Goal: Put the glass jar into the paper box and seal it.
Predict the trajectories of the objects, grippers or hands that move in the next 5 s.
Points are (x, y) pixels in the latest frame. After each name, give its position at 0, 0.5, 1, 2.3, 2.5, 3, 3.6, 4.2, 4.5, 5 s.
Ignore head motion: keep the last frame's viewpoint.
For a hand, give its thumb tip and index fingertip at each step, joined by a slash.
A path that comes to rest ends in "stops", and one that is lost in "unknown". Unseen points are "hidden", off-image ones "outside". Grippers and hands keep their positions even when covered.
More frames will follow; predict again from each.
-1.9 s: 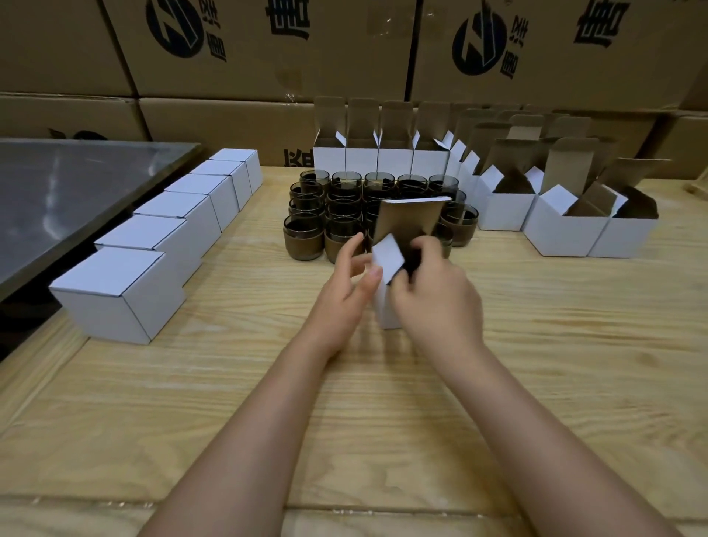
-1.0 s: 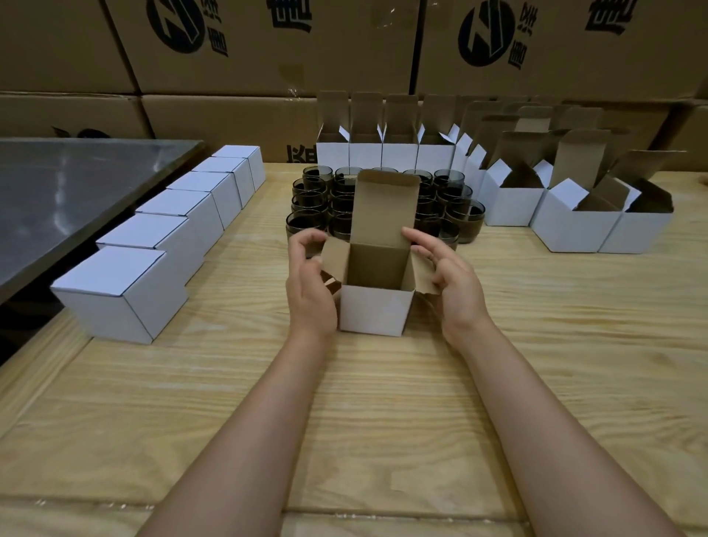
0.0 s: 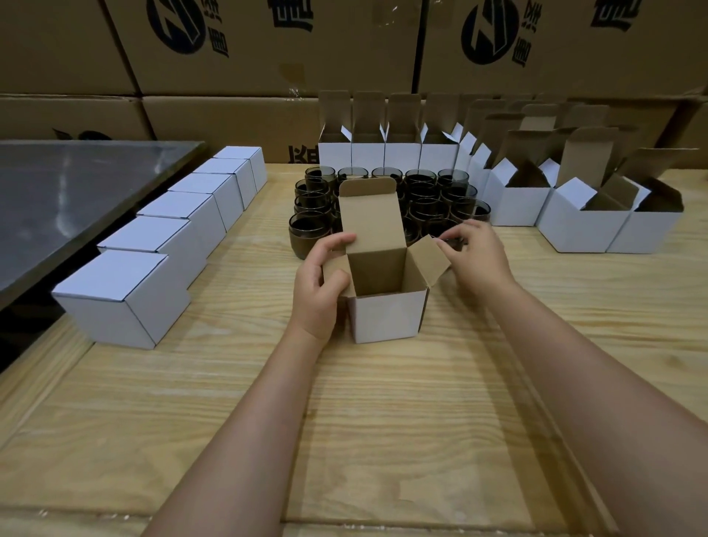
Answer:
white paper box: (386, 297) (386, 297) (386, 302) (394, 301) (394, 301) (391, 301) (391, 300) (390, 300) (389, 299) (333, 268)
smoked glass jar with brown sleeve: (446, 236) (465, 192) (376, 263) (393, 280) (393, 280) hidden hidden hidden hidden hidden
left hand: (346, 274)/(358, 236) (346, 272)/(358, 237) (346, 273)/(358, 238) (378, 244)/(373, 219) (380, 258)/(383, 240) (368, 248)/(384, 258) (371, 255)/(380, 260) (374, 271)/(382, 257) (372, 276)/(380, 249) (359, 280)/(325, 276)
right hand: (432, 238)/(435, 238) (466, 180)/(472, 190) (367, 260)/(385, 270) (400, 260)/(410, 216) (401, 254)/(400, 234) (410, 254)/(395, 257) (394, 273)/(384, 267) (387, 281)/(379, 273) (405, 285)/(379, 279) (419, 254)/(398, 232)

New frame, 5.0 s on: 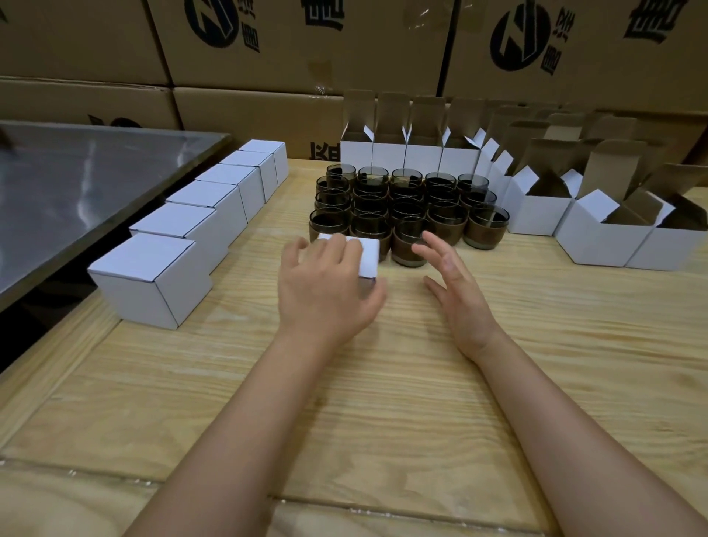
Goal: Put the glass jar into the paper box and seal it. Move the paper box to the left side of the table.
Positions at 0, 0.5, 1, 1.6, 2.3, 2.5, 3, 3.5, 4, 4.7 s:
white paper box: (352, 264) (279, 211) (299, 168) stops
white paper box: (603, 230) (603, 230) (603, 230) (603, 230) (603, 230) (603, 230) (553, 251) (385, 281) (388, 287) (392, 287)
left hand: (376, 277)/(343, 271) (288, 209)/(271, 202) (291, 190)/(296, 158) (299, 182)/(312, 171) (353, 259)/(366, 259) (356, 259)/(367, 258) (362, 261)/(370, 257) (355, 231)/(357, 219) (395, 253)/(366, 219) (352, 264)/(361, 227)
right hand: (437, 256)/(417, 233) (426, 261)/(413, 239) (427, 264)/(406, 247) (405, 269)/(397, 255) (498, 230)/(521, 201) (583, 211)/(642, 186) (547, 244)/(556, 218) (368, 280)/(367, 254) (414, 252)/(405, 235) (422, 263)/(413, 238)

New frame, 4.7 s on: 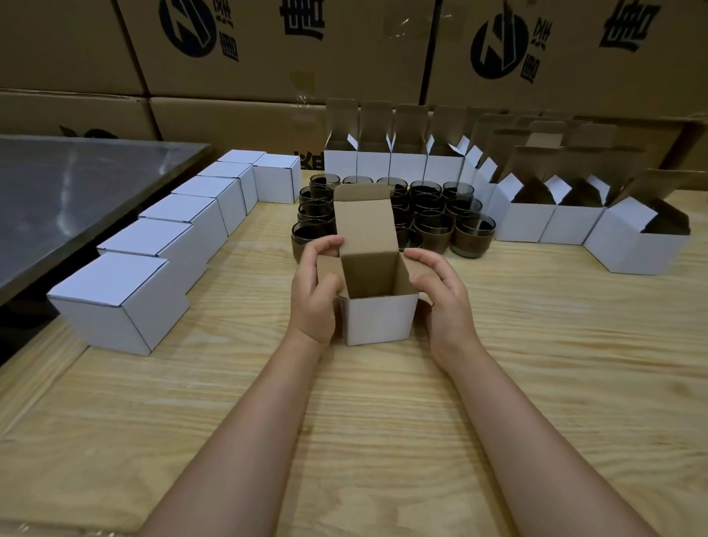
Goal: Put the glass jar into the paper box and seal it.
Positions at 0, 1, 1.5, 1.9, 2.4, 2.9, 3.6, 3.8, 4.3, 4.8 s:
white paper box: (378, 301) (380, 300) (381, 302) (381, 302) (383, 301) (396, 297) (373, 294) stops
smoked glass jar with brown sleeve: (410, 238) (437, 228) (384, 246) (370, 278) (379, 281) (379, 281) (379, 281) (379, 281) hidden hidden
left hand: (336, 280)/(345, 240) (337, 278)/(343, 240) (339, 276)/(344, 239) (341, 278)/(344, 240) (335, 248)/(347, 230) (357, 242)/(338, 205) (340, 250)/(355, 243) (337, 248)/(357, 247) (363, 261)/(357, 251) (375, 268)/(376, 248)
right hand: (409, 276)/(399, 251) (448, 223)/(455, 217) (394, 240)/(402, 239) (374, 284)/(384, 288) (413, 207)/(396, 191) (385, 259)/(405, 212) (402, 251)/(389, 242) (384, 272)/(389, 249) (387, 287)/(390, 271) (394, 276)/(377, 271)

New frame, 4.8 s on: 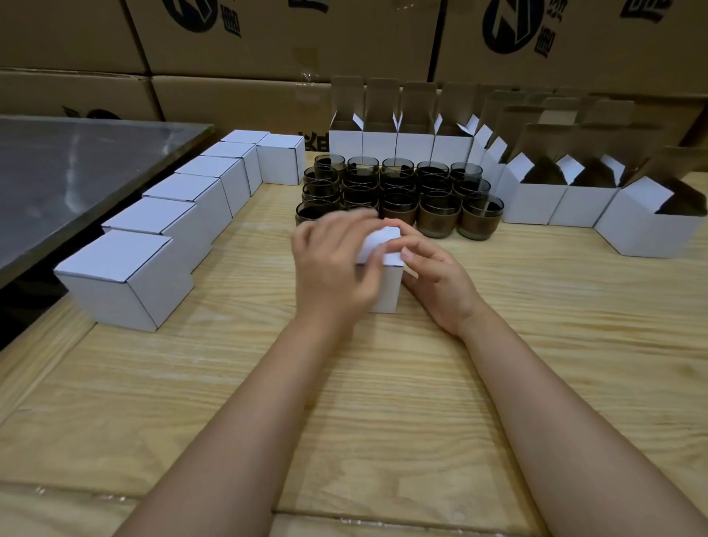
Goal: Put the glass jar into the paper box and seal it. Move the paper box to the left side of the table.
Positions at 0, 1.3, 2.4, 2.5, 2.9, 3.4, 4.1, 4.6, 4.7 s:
white paper box: (376, 271) (273, 171) stops
white paper box: (649, 220) (649, 220) (649, 220) (649, 220) (649, 220) (648, 222) (422, 260) (408, 276) (414, 281)
left hand: (379, 246)/(381, 227) (275, 182)/(273, 162) (360, 255)/(378, 257) (358, 254)/(374, 259) (359, 254)/(374, 258) (362, 257)/(376, 258) (409, 243)/(398, 219) (388, 252)/(385, 203) (389, 262)/(387, 201)
right hand: (398, 255)/(381, 250) (421, 232)/(394, 231) (402, 248)/(387, 245) (407, 244)/(394, 239) (607, 209)/(668, 190) (641, 220)/(650, 228) (400, 263)/(416, 257) (442, 251)/(437, 231) (450, 263)/(444, 225)

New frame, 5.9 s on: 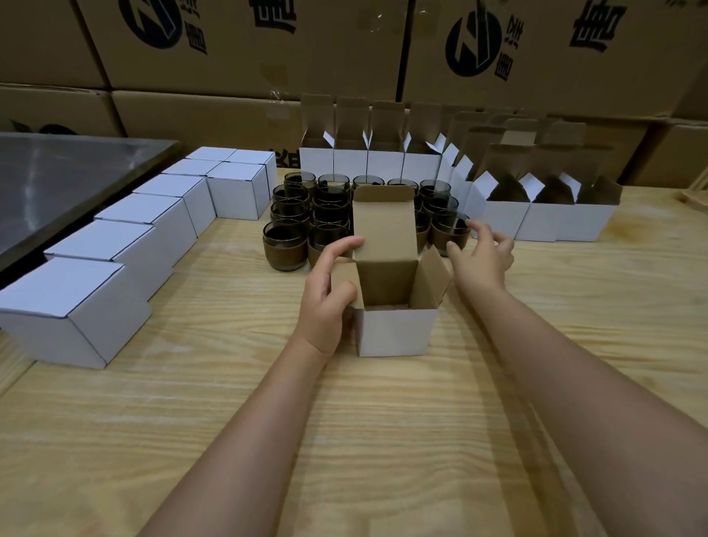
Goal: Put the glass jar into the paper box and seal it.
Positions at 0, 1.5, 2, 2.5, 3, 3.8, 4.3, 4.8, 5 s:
white paper box: (396, 313) (393, 317) (393, 319) (399, 314) (399, 312) (390, 310) (388, 302) (275, 280) (227, 256)
smoked glass jar with brown sleeve: (449, 234) (385, 283) (387, 289) (398, 293) (398, 293) hidden hidden hidden hidden
left hand: (351, 290)/(367, 241) (351, 288)/(363, 245) (352, 289)/(366, 247) (346, 249)/(350, 211) (371, 260)/(384, 255) (371, 265)/(376, 263) (368, 278)/(379, 244) (294, 289)/(276, 285) (243, 261)/(226, 256)
right hand: (451, 242)/(463, 223) (383, 293)/(399, 290) (376, 294)/(382, 301) (414, 263)/(424, 223) (403, 267)/(407, 247) (389, 296)/(379, 282) (407, 289)/(392, 248) (416, 271)/(398, 249) (413, 273)/(397, 252)

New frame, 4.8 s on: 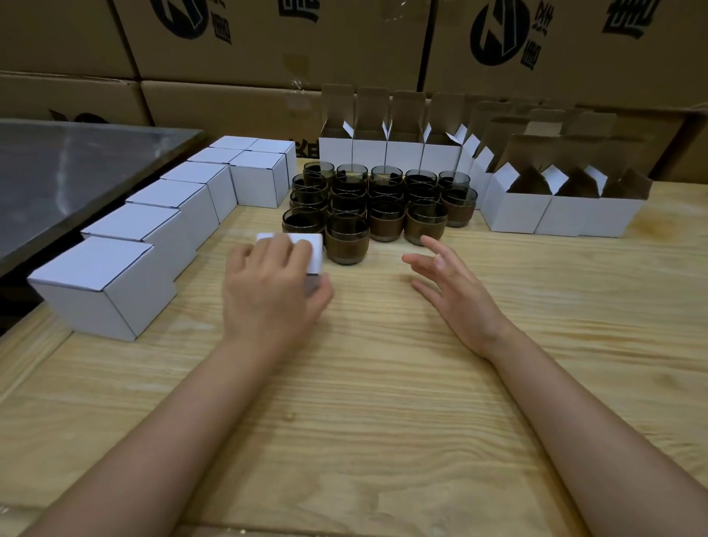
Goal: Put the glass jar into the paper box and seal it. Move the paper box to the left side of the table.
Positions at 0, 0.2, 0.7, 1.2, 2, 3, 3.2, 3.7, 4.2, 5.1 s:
white paper box: (293, 264) (248, 240) (245, 193) stops
white paper box: (515, 200) (515, 200) (515, 200) (515, 200) (515, 200) (478, 254) (419, 275) (405, 287) (416, 294) (424, 296)
left hand: (312, 273)/(294, 269) (263, 246)/(247, 240) (256, 197)/(249, 192) (286, 177)/(285, 158) (395, 271)/(406, 267) (427, 256)/(407, 246) (417, 251)/(391, 214) (387, 247)/(375, 202) (363, 256)/(376, 251) (379, 271)/(398, 227)
right hand: (432, 259)/(414, 238) (429, 260)/(414, 241) (432, 257)/(411, 244) (423, 263)/(409, 248) (476, 217)/(485, 193) (485, 260)/(481, 239) (418, 277)/(418, 259) (432, 240)/(417, 226) (456, 268)/(431, 225) (429, 221)/(432, 202)

